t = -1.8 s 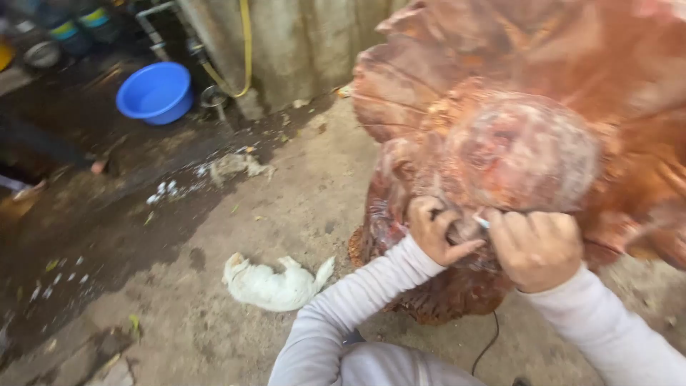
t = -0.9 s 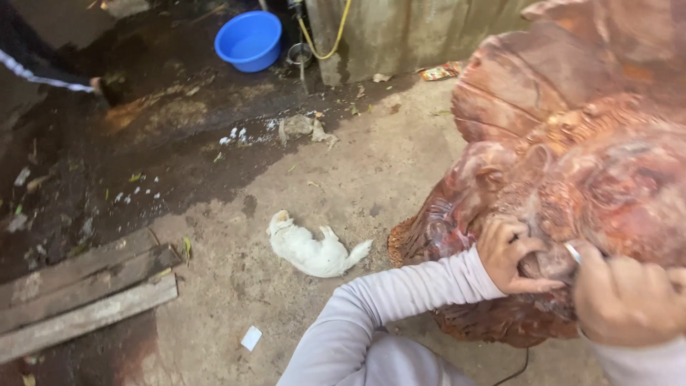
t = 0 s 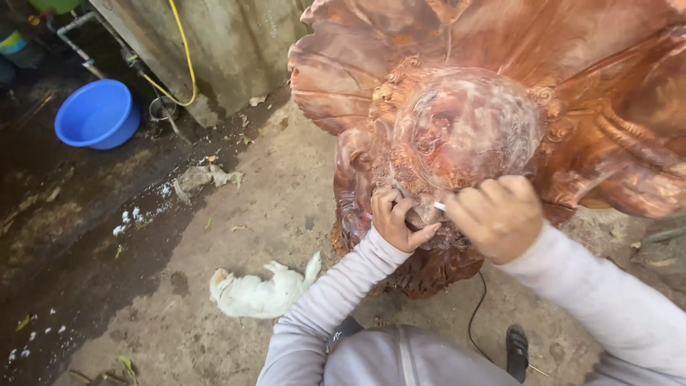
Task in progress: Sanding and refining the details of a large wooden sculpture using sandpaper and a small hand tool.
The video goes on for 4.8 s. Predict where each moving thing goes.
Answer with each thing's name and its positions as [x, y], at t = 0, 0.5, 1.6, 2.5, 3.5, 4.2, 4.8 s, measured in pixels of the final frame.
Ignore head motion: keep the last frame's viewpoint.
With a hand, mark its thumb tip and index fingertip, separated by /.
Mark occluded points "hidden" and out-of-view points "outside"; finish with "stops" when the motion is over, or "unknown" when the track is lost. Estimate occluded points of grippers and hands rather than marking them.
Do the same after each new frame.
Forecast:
small folded piece of sandpaper: [439, 206] [461, 205] [449, 230] [444, 222] [441, 225] [445, 227] [445, 221]
right hand: [445, 199]/[450, 199] [462, 198]/[467, 201] [463, 224]/[451, 216] [448, 217]/[442, 206] [450, 218]/[441, 211] [449, 220]/[443, 213] [455, 216]/[447, 208]

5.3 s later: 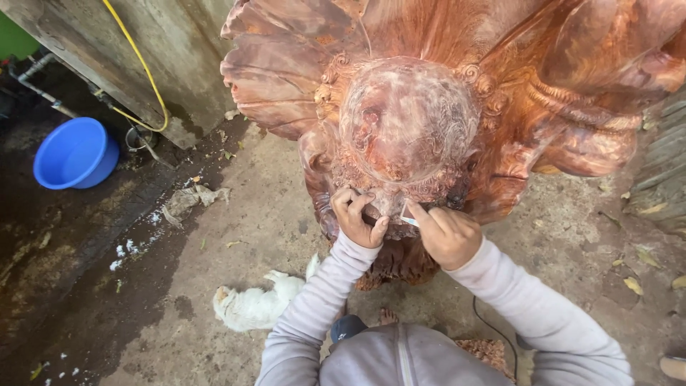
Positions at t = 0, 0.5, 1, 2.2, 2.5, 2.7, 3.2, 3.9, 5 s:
small folded piece of sandpaper: [408, 218] [433, 218] [416, 222] [418, 224] [407, 221] [398, 224] [419, 224] hidden [418, 227]
right hand: [420, 211]/[412, 208] [447, 218]/[435, 208] [425, 213]/[417, 211] [428, 221]/[419, 216] [413, 218]/[401, 209] [404, 217]/[391, 209] [415, 206]/[412, 203] unknown

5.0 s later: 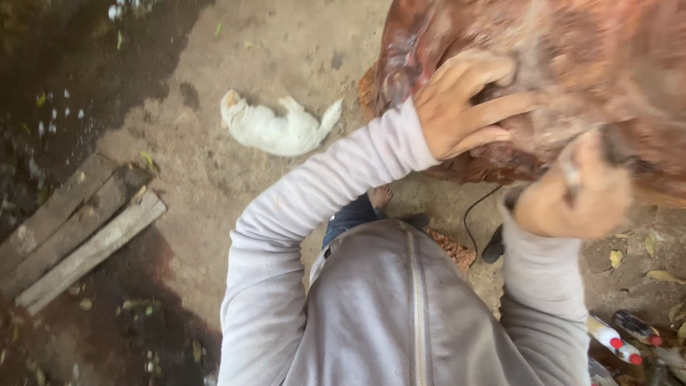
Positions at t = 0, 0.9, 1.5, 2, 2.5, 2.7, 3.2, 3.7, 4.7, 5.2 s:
small folded piece of sandpaper: [571, 177] [570, 152] [563, 140] [535, 142] [496, 171] [515, 147] [489, 148] [497, 145] [500, 171] [448, 157]
left hand: [504, 136]/[531, 99] [483, 134]/[503, 100] [484, 131]/[509, 103] [483, 130]/[513, 102] [472, 132]/[503, 111] [470, 135]/[501, 113] [441, 144]/[468, 131] [430, 148]/[459, 132] [424, 146]/[446, 139] [449, 185]/[451, 150]
right hand: [582, 138]/[585, 138] [592, 140]/[586, 119] [593, 149]/[587, 118] [563, 155]/[564, 118] [510, 173]/[520, 149] [530, 149]/[540, 124] [510, 154]/[515, 133] [516, 152]/[515, 135] [512, 174]/[511, 164] [453, 162]/[468, 139]

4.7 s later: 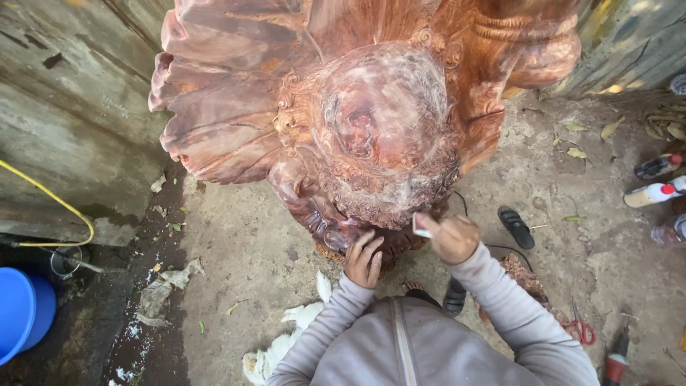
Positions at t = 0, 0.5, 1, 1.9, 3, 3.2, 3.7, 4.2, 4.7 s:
small folded piece of sandpaper: [420, 227] [390, 253] [453, 216] [442, 191] [453, 138] [440, 193] [453, 183] [463, 168] [454, 163]
left hand: [379, 255]/[384, 240] [409, 262]/[389, 246] [420, 252]/[415, 236] [423, 204]/[389, 194] stops
right hand: [426, 222]/[420, 219] [393, 253]/[385, 238] [456, 213]/[448, 203] [449, 183]/[444, 173] [452, 149]/[450, 140] [447, 180]/[443, 172] [461, 181]/[455, 170] [477, 169]/[467, 158] [468, 160]/[461, 150]

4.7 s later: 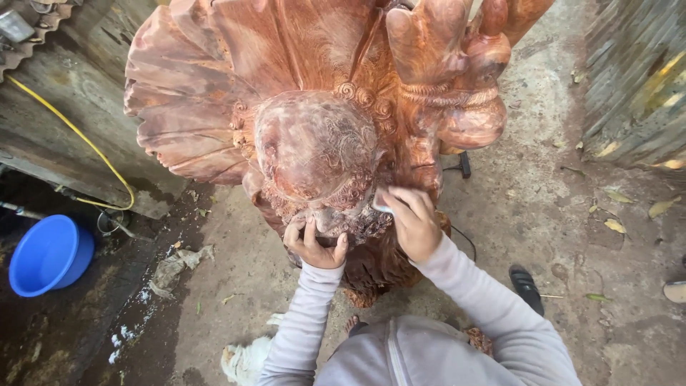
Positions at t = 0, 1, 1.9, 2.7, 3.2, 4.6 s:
small folded piece of sandpaper: [381, 203] [439, 173] [471, 156] [481, 152] [485, 158] [560, 126]
right hand: [396, 203]/[388, 192] [425, 167]/[436, 176] [471, 155]/[479, 160] [473, 153]/[485, 155] [459, 145]/[480, 152] [539, 109]/[550, 117]

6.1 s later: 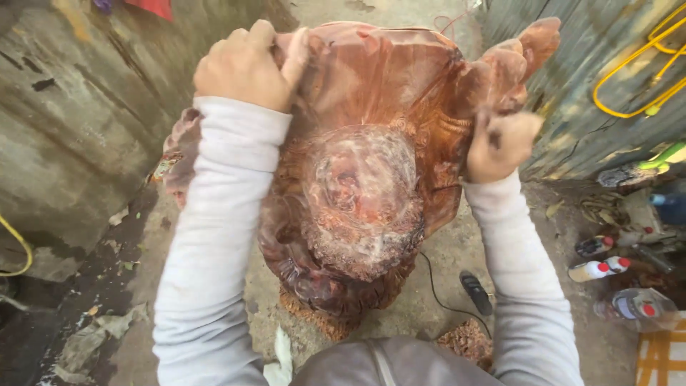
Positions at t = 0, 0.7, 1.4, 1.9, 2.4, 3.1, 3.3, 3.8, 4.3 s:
small folded piece of sandpaper: [494, 137] [456, 113] [445, 123] [429, 169] [425, 181] [460, 136] [445, 162] [473, 136] [462, 116]
left hand: [308, 32]/[271, 57] [305, 36]/[260, 59] [302, 36]/[259, 63] [304, 34]/[260, 56] [304, 33]/[261, 56] [299, 32]/[260, 56] [299, 31]/[260, 57] [287, 30]/[263, 57] [284, 30]/[259, 59]
right hand: [486, 104]/[489, 131] [452, 93]/[460, 109] [454, 120]/[453, 132] [446, 168]/[438, 177] [440, 175]/[436, 184] [457, 130]/[463, 146] [454, 149]/[456, 165] [468, 132]/[474, 140] [482, 97]/[467, 108]

